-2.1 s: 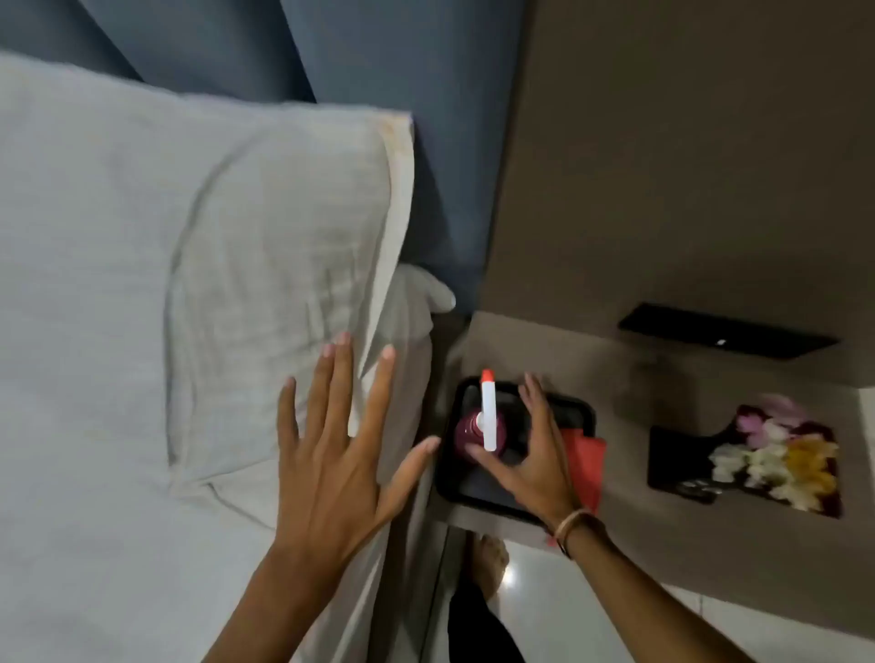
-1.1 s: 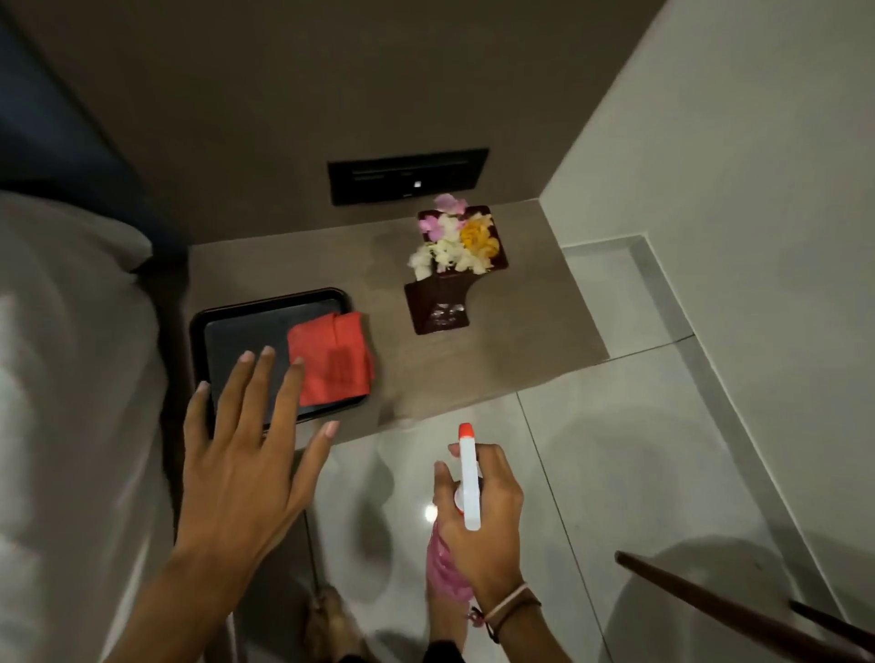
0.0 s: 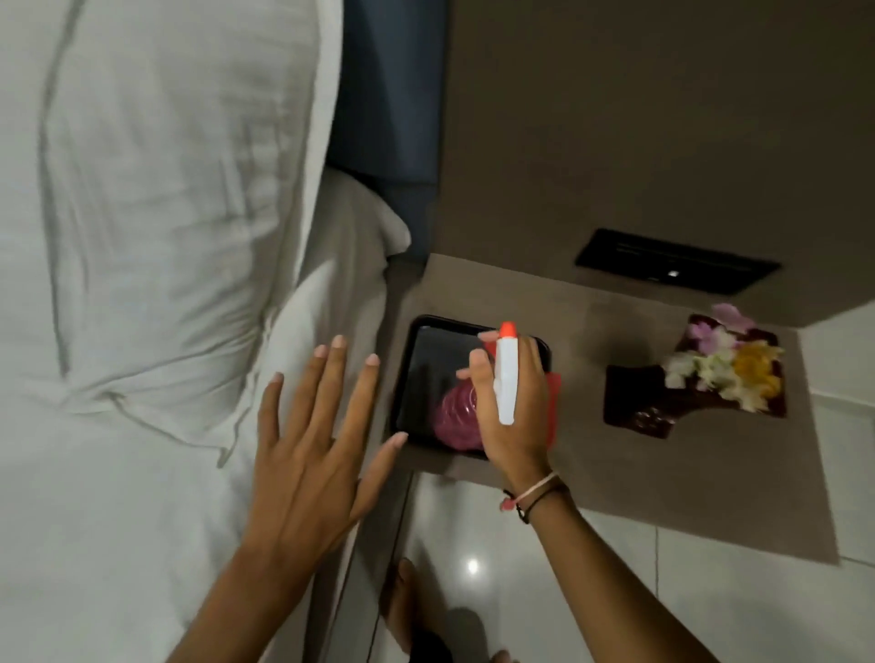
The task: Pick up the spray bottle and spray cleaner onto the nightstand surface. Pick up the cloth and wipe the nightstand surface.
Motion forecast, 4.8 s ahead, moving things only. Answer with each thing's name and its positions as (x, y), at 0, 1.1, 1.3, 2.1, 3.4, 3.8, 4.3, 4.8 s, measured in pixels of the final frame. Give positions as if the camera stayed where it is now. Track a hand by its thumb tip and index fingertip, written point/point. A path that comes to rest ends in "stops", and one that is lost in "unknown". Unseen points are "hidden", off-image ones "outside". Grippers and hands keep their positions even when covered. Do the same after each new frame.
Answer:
pink spray bottle with white trigger head: (474, 406) (507, 313) stops
red cloth: (552, 406) (552, 406) (541, 404) (687, 521) (712, 403) (692, 412) (629, 424) (687, 443)
left hand: (387, 424)/(355, 359) (511, 423)/(491, 384) (512, 408)/(483, 388) (671, 493)/(642, 459) (802, 367)/(784, 302) (796, 364)/(786, 303) stops
right hand: (477, 349)/(481, 343) (615, 530)/(627, 516) (633, 511)/(639, 500) (679, 500)/(653, 479) (654, 412)/(707, 400) (630, 416)/(679, 408) (583, 440)/(614, 405) (630, 448)/(675, 435)

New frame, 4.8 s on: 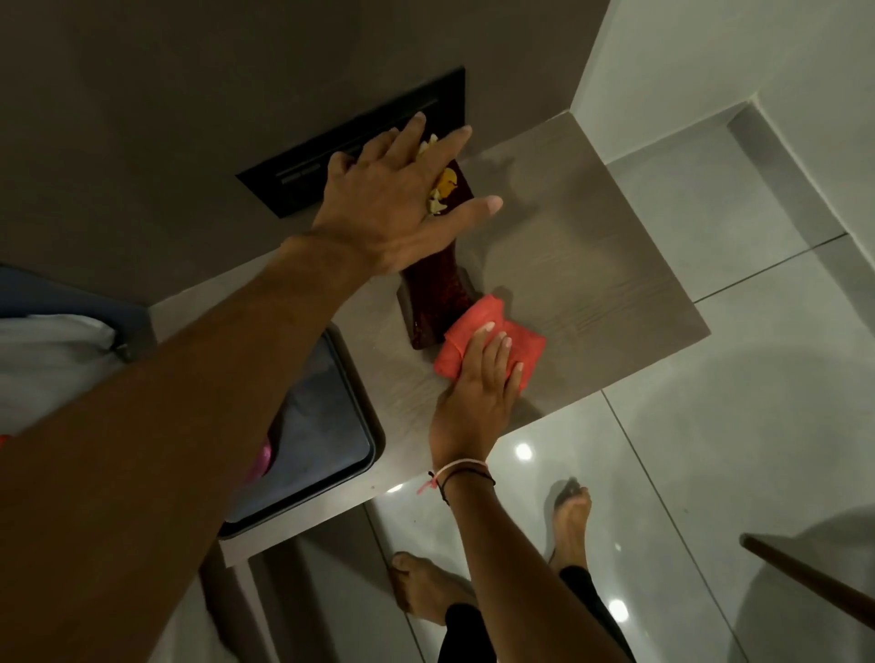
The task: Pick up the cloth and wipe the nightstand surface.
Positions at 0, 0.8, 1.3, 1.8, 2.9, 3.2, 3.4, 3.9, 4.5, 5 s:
red cloth: (489, 343) (426, 400) (439, 370) (415, 389) (433, 359) (438, 350) (405, 301) (550, 266) (454, 331) (533, 386)
left hand: (490, 203)/(460, 126) (464, 183)/(436, 110) (474, 200)/(442, 123) (489, 194)/(454, 116) (492, 200)/(456, 124) (483, 172)/(448, 108) (486, 175)/(451, 108) (483, 172)/(453, 103) (487, 180)/(458, 106) (512, 254)/(477, 163)
right hand: (459, 373)/(491, 329) (413, 444)/(401, 417) (394, 401)/(403, 334) (396, 439)/(378, 418) unknown

